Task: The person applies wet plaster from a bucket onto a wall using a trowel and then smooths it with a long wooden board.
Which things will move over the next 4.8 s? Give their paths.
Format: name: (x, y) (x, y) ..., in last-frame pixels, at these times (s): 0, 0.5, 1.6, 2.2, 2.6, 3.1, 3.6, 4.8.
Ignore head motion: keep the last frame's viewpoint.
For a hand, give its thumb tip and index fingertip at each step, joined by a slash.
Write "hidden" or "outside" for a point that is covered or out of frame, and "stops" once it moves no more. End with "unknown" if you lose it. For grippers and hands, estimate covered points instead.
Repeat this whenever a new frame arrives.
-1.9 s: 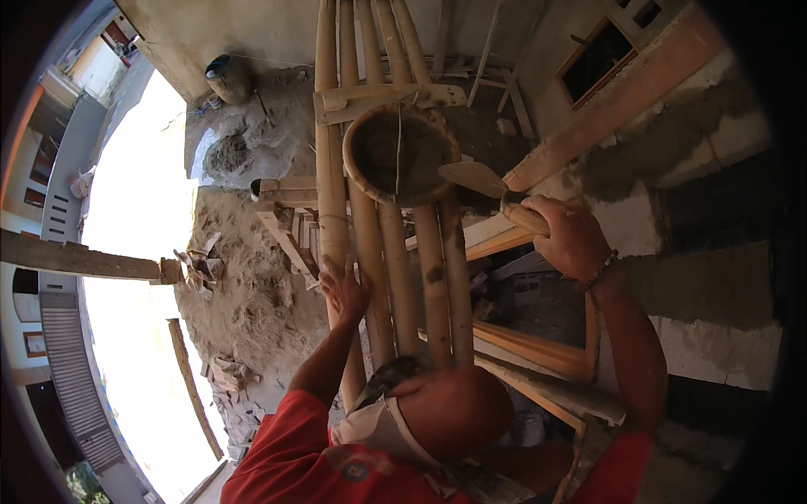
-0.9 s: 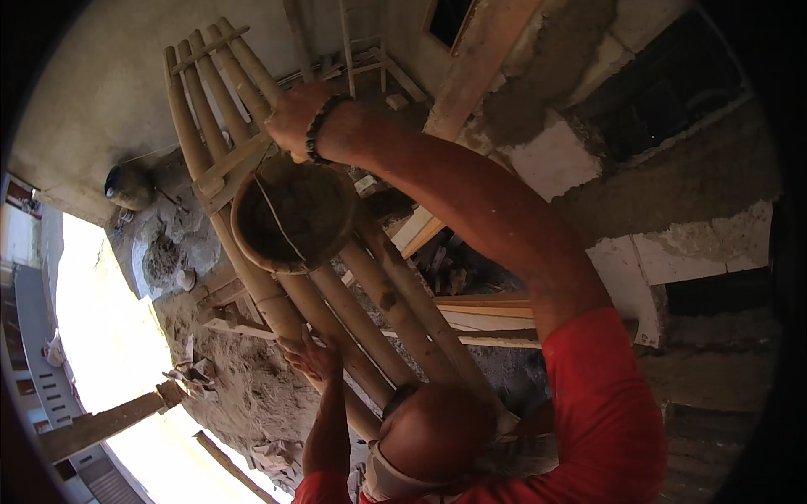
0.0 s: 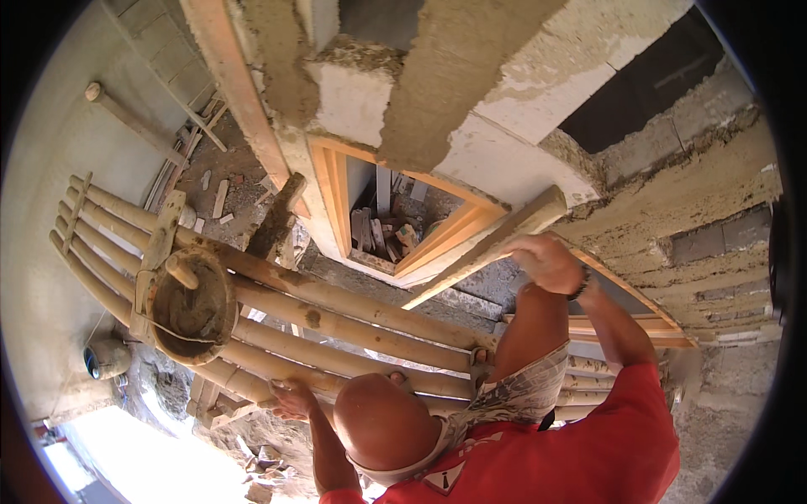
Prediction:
long wooden screed board: (482, 256) (482, 256) (454, 286) (420, 277) (390, 278) (374, 281) (395, 278) (456, 285)
left hand: (285, 381)/(269, 384) (280, 391)/(264, 393) (466, 321)/(448, 292) (488, 281)/(475, 267) (517, 285)/(497, 268) (555, 286)/(524, 251) (544, 265)/(502, 234) (363, 126)/(356, 108)
right hand: (516, 257)/(509, 254) (501, 259)/(510, 246) (478, 283)/(484, 264) (495, 292)/(497, 255) (489, 293)/(476, 304) (453, 289)/(443, 293) (473, 292)/(464, 293) (542, 309)/(534, 305)

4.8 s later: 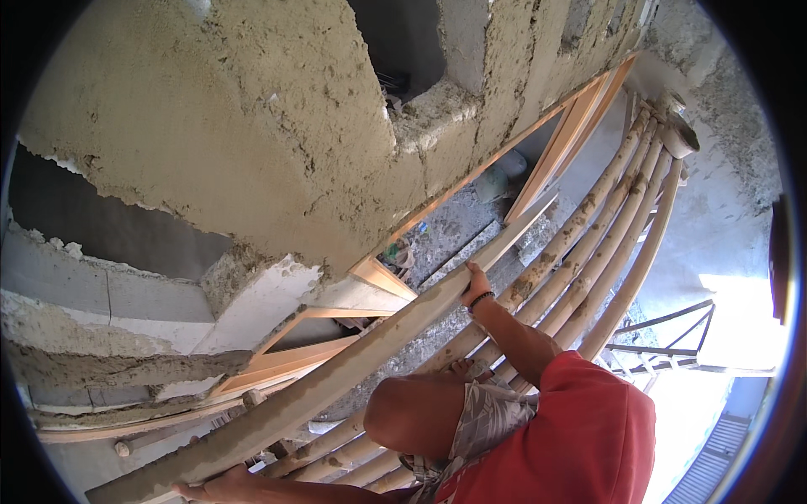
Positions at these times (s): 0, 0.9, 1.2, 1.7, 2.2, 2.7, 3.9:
long wooden screed board: (385, 340) (409, 303) (417, 286) (362, 305) (370, 284) (382, 262) (372, 262)
left hand: (175, 480)/(172, 454) (217, 444)/(230, 435) (230, 429)/(237, 415) (252, 396)/(260, 388) (266, 370)/(274, 365) (271, 357)/(279, 352) (266, 355)/(274, 348)
right hand: (468, 261)/(462, 264) (496, 224)/(492, 221) (513, 199)/(506, 196) (526, 157)/(516, 158) (524, 148)/(516, 150) (522, 142)/(515, 145) (526, 136)/(521, 131)

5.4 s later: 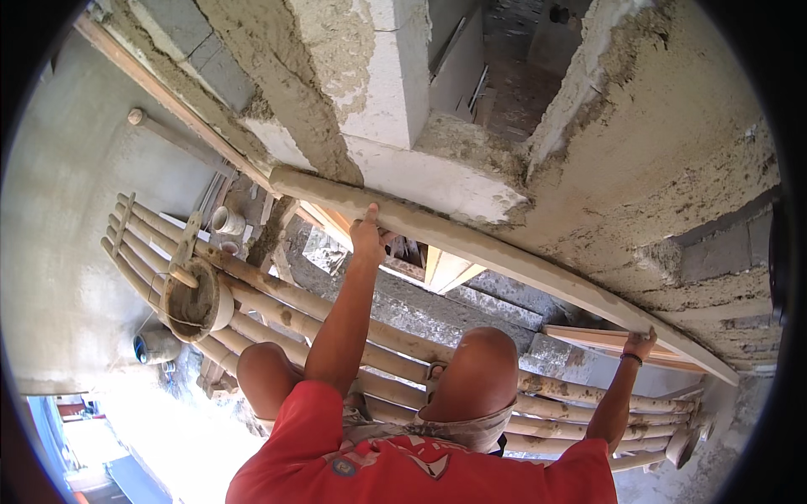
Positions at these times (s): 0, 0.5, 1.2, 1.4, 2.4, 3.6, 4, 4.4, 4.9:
long wooden screed board: (511, 262) (513, 263) (515, 257) (528, 266) (518, 255) (547, 226) (575, 215) (603, 204) (634, 167)
left hand: (373, 204)/(378, 209) (375, 209)/(381, 210) (372, 205)/(374, 207) (374, 203)/(377, 205) (358, 189)/(365, 196) (336, 125)/(347, 140) (326, 93)/(339, 113) (310, 60)/(328, 84) outside/(303, 19)
right hand: (653, 328)/(648, 324) (648, 323)/(646, 320) (657, 321)/(652, 315) (651, 326)/(649, 324) (662, 329)/(664, 323) (716, 329)/(709, 322) (733, 327)/(725, 320) (746, 326)/(737, 318) (764, 324)/(755, 316)

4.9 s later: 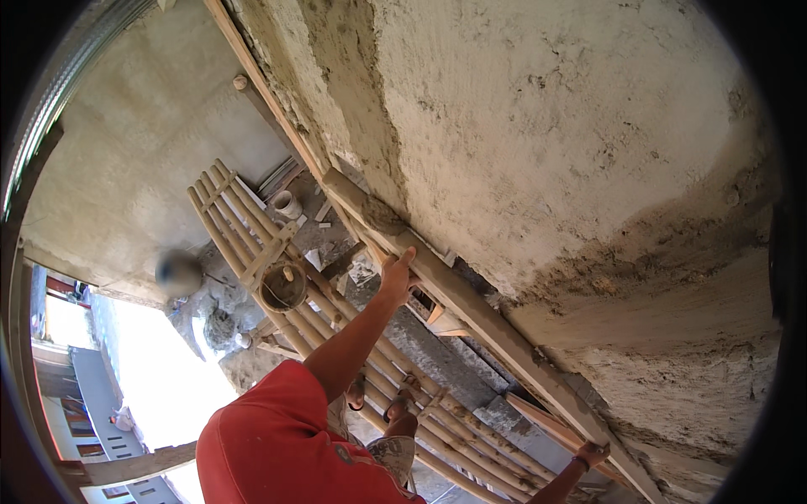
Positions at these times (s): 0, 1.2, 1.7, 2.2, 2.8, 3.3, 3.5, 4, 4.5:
long wooden screed board: (502, 334) (528, 328) (543, 323) (442, 377) (409, 398) (368, 384) (353, 381) (327, 383) (329, 378)
left hand: (410, 248)/(414, 252) (418, 215)/(419, 221) (410, 193)/(412, 202) (310, 261)/(321, 263) (316, 305)/(326, 309) (293, 309)/(302, 312) (281, 307)/(288, 310) (260, 299)/(257, 307) (272, 297)/(258, 304)
right hand: (611, 444)/(609, 436) (637, 452)/(635, 444) (646, 462)/(644, 454) (601, 496)/(598, 485) outside/(585, 500) outside/(563, 490) outside/(535, 487) (481, 491)/(480, 482) (451, 475)/(464, 471)

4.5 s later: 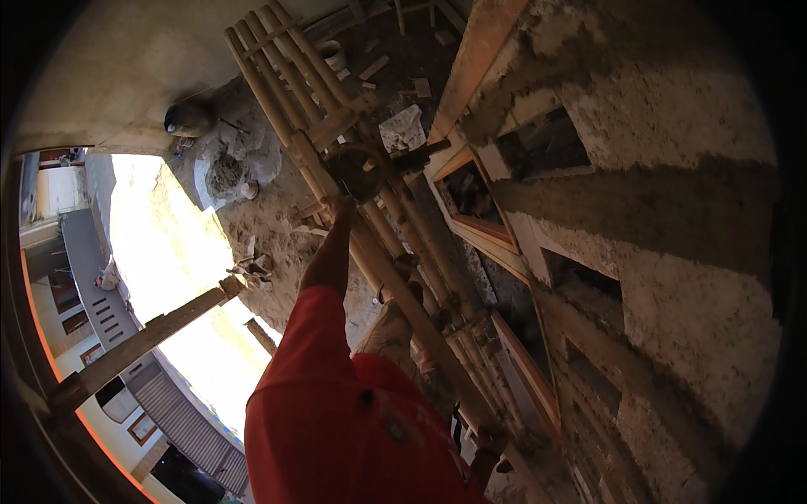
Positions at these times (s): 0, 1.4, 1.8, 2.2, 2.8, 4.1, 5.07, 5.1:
long wooden screed board: (414, 315) (485, 384) (496, 380) (506, 393) (506, 372) (534, 381) (533, 347) (532, 346)
left hand: (352, 198)/(328, 200) (368, 169)/(372, 165) (393, 156)/(392, 148) (381, 123)/(386, 122) (452, 227)/(452, 221) (508, 267)/(505, 263) (500, 250)/(503, 251) (501, 251)/(504, 252)
right hand: (494, 424)/(498, 418) (525, 448)/(527, 436) (527, 450)/(527, 434) (536, 469)/(540, 457) (540, 465)/(541, 454) (545, 430)/(544, 423) (547, 393)/(547, 386) (547, 392)/(547, 385)

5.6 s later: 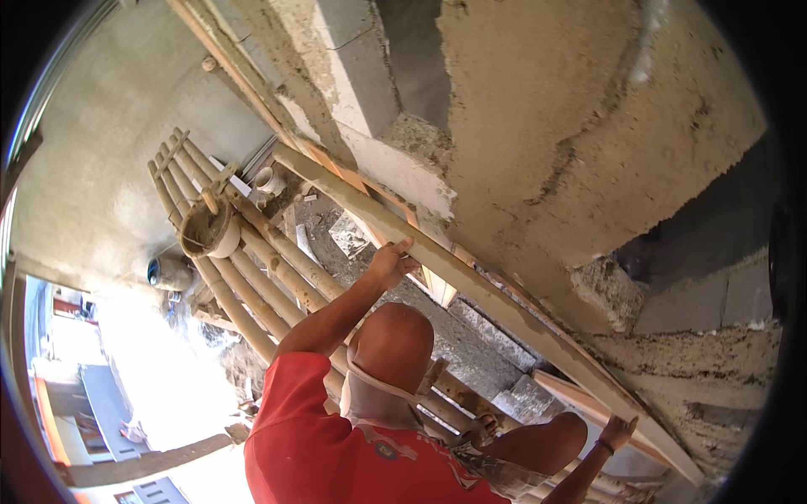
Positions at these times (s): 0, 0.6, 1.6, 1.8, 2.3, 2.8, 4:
long wooden screed board: (507, 312) (514, 301) (521, 304) (521, 300) (529, 302) (590, 354) (580, 312)
left hand: (409, 238)/(416, 239) (436, 240)/(441, 237) (443, 245)/(448, 241) (444, 242)/(449, 238) (444, 235)/(451, 232) (412, 210)/(427, 216) (434, 183)/(440, 193)
right hand: (636, 418)/(633, 409) (646, 416)/(644, 408) (646, 415)/(645, 408) (646, 417)/(647, 410) (656, 421)/(651, 411) (651, 419)/(647, 412) (686, 431)/(682, 425)

